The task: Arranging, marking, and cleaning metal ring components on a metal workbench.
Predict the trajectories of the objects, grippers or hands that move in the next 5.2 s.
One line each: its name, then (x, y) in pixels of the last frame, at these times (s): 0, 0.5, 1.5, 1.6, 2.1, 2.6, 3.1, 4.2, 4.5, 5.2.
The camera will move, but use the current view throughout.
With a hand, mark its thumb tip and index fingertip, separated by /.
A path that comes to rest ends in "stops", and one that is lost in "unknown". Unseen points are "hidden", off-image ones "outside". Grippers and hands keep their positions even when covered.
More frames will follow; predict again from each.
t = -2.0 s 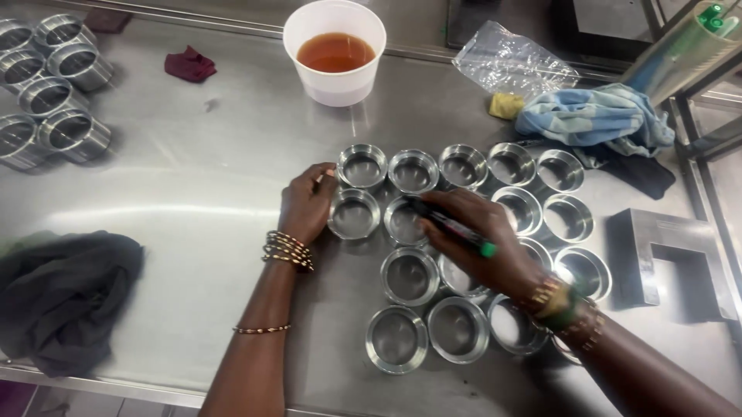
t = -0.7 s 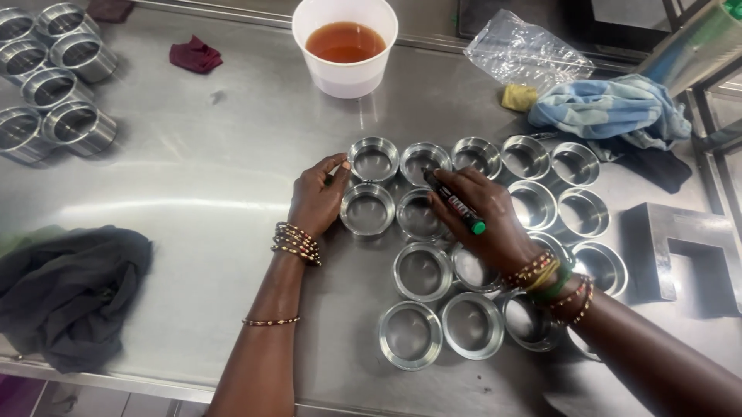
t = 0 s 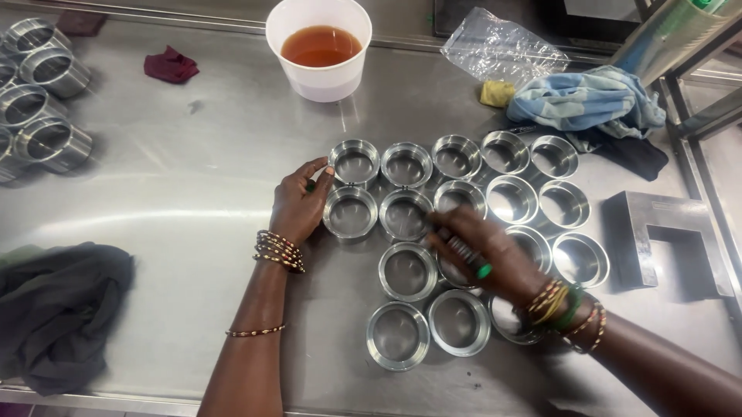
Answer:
black marker with green end: (460, 248) (503, 221) (534, 215) (532, 239) (591, 243) (605, 275) (444, 331) (514, 356) (517, 382) (562, 357)
right hand: (433, 242)/(430, 214) (477, 222)/(473, 190) (524, 215)/(524, 179) (530, 236)/(519, 196) (568, 238)/(567, 201) (570, 275)/(566, 240) (424, 333)/(415, 293) (484, 349)/(476, 309) (488, 364)/(483, 325) (533, 343)/(536, 307)

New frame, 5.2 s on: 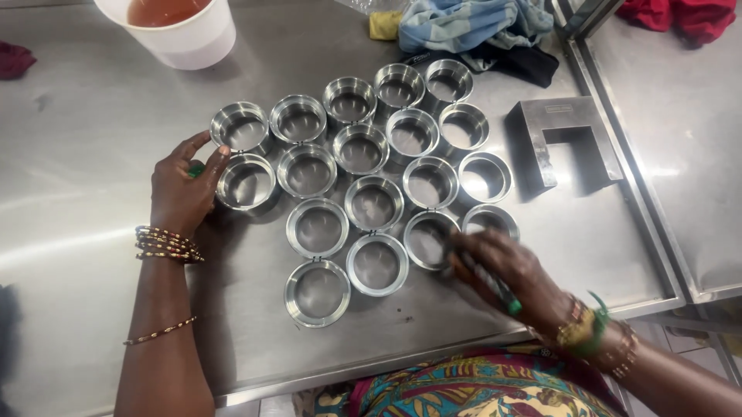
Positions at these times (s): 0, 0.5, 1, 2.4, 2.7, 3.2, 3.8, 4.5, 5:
black marker with green end: (486, 278) (524, 276) (541, 255) (381, 319) (445, 330) (553, 80) (585, 40) stops
green marker cap: (195, 169) (195, 170) (152, 174) (302, 311) (375, 320) (518, 68) (554, 46) stops
slim black marker: hidden hidden hidden hidden hidden hidden hidden (415, 180) (263, 95)
black marker cap: hidden hidden hidden hidden hidden hidden hidden (352, 196) (156, 149)
left hand: (230, 149)/(213, 134) (230, 150)/(213, 135) (128, 130)/(156, 118) (361, 285)/(348, 243) (438, 311)/(418, 246) (296, 212)/(243, 169) (239, 258)/(213, 228) (355, 199)/(358, 159) (172, 129)/(160, 124)
right hand: (458, 272)/(453, 238) (499, 265)/(498, 233) (500, 252)/(504, 221) (407, 356)/(383, 304) (446, 340)/(436, 321) (567, 91)/(571, 81) (395, 53)/(398, 48) (413, 193)/(383, 178) (262, 112)/(254, 81)

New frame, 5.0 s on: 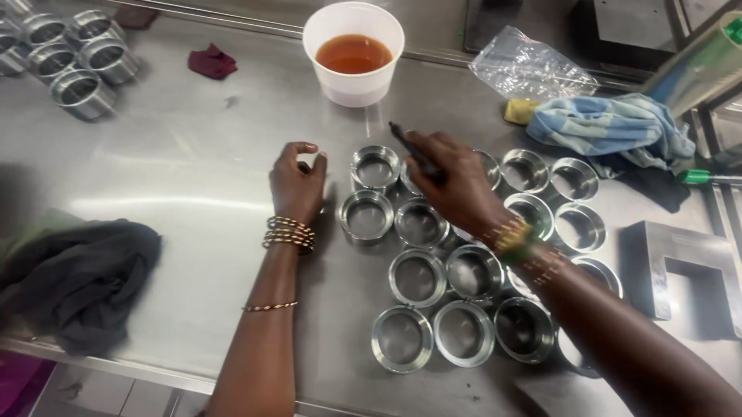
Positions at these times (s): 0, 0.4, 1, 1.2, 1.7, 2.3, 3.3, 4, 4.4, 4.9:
slim black marker: (415, 152) (438, 156) (501, 201) (550, 159) (594, 180) (427, 273) (508, 274) (561, 307) (615, 315) (433, 386)
black marker cap: (304, 167) (305, 168) (303, 173) (303, 176) (301, 174) (297, 168) (296, 164) (293, 167) (291, 167) (290, 159)
left hand: (321, 155)/(313, 149) (323, 155)/(311, 150) (323, 161)/(312, 154) (323, 164)/(311, 157) (322, 165)/(310, 155) (315, 156)/(301, 146) (315, 153)/(302, 144) (313, 157)/(302, 151) (313, 157)/(301, 151) (309, 148)/(298, 141)
right hand: (411, 165)/(411, 138) (431, 167)/(431, 147) (491, 202)/(489, 178) (532, 168)/(537, 143) (585, 186)/(590, 163) (420, 289)/(411, 249) (488, 295)/(486, 262) (551, 313)/(548, 277) (599, 329)/(598, 294) (441, 412)/(424, 367)

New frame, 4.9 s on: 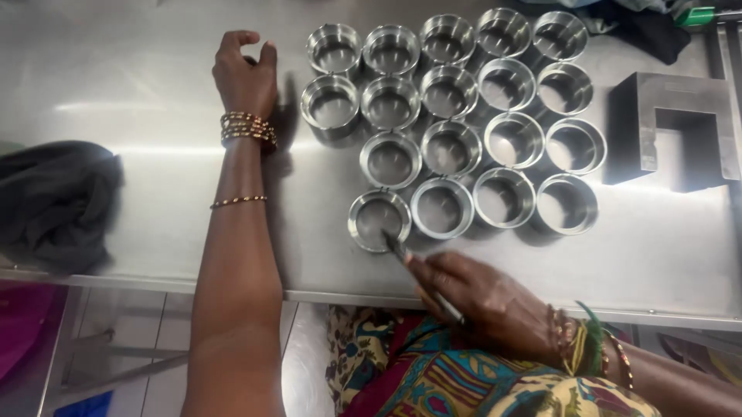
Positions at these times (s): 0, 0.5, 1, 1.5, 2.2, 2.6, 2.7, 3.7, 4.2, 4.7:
black marker with green end: (725, 14) (725, 14) (725, 14) (725, 14) (725, 14) (725, 14) (725, 14) (725, 14) (725, 14) outside
slim black marker: (424, 281) (519, 312) (585, 265) (625, 297) (523, 332) (518, 328) (507, 310) (430, 70) outside outside
black marker cap: (249, 60) (255, 57) (249, 61) (248, 57) (478, 288) (460, 290) (453, 284) hidden hidden hidden
left hand: (269, 44)/(254, 36) (268, 41)/(255, 36) (264, 54)/(253, 43) (265, 42)/(254, 33) (508, 294)/(493, 237) (496, 282)/(475, 241) (485, 281)/(471, 240) (271, 179)/(230, 156) unknown
right hand: (434, 304)/(414, 264) (512, 324)/(499, 285) (579, 294)/(581, 264) (632, 303)/(646, 271) (544, 329)/(537, 306) (506, 312)/(498, 303) (499, 294)/(490, 286) (389, 155)/(379, 136) outside outside

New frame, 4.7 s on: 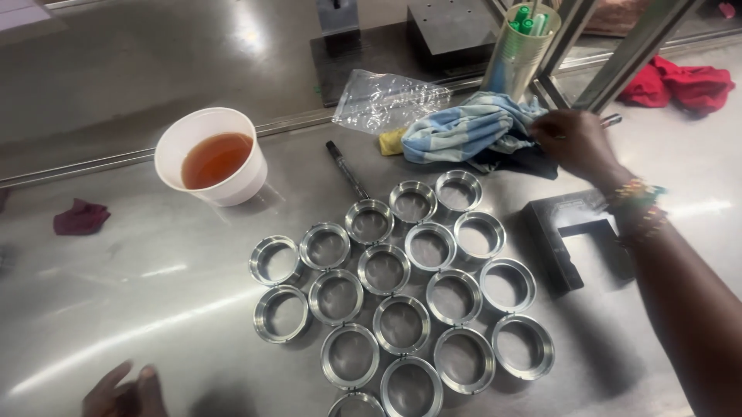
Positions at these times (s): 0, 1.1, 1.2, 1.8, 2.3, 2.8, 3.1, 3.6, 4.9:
small maroon cloth: (81, 218) (82, 216) (80, 217) (183, 135) (220, 145) (243, 121) (279, 248) (285, 304) (277, 302)
shiny metal ring: (282, 314) (282, 314) (282, 314) (282, 314) (287, 312) (272, 321) (229, 337) (274, 333) outside
shiny metal ring: (275, 261) (275, 261) (275, 261) (275, 261) (275, 261) (275, 261) (275, 261) (275, 261) (289, 318)
left hand: (147, 368)/(129, 375) (170, 294)/(151, 284) (175, 294)/(157, 284) (162, 303)/(149, 296) (299, 348)/(263, 284) (306, 326)/(256, 298) (280, 340)/(213, 295) (305, 335)/(235, 305) (275, 318)/(252, 322)
right hand: (536, 133)/(532, 126) (77, 207)/(114, 208) (84, 209)/(104, 209) (181, 129)/(180, 120) (226, 143)/(222, 136) (243, 111)/(243, 107) (284, 238)/(262, 243) (293, 299)/(253, 287) (301, 293)/(262, 288)

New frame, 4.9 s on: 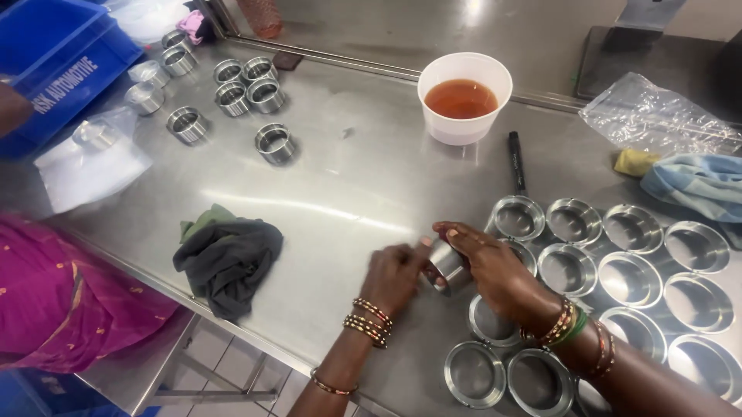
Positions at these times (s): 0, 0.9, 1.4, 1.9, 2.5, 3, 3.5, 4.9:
small maroon cloth: (446, 246) (590, 240) (542, 256) (521, 243) (499, 229) (485, 234) (442, 267) hidden
shiny metal ring: (445, 264) (311, 190) stops
shiny metal ring: (514, 261) (502, 269) (489, 254) (483, 279) (357, 183) (341, 164) stops
shiny metal ring: (518, 218) (518, 218) (518, 218) (518, 218) (514, 217) (438, 255) (454, 262) (324, 235)
shiny metal ring: (496, 320) (496, 320) (496, 320) (496, 320) (496, 320) (496, 320) (496, 320) (448, 271)
left hand: (434, 257)/(409, 249) (537, 313)/(486, 240) (502, 282)/(472, 242) (468, 264)/(452, 243) (399, 209)/(381, 169) (453, 279)/(423, 233) (455, 269)/(426, 233) (452, 276)/(436, 256)
right hand: (469, 250)/(438, 228) (614, 230)/(594, 212) (556, 251)/(543, 229) (504, 276)/(477, 238) (510, 206)/(500, 194) (490, 223)/(477, 212) (483, 271)/(449, 234) (459, 252)/(437, 245)

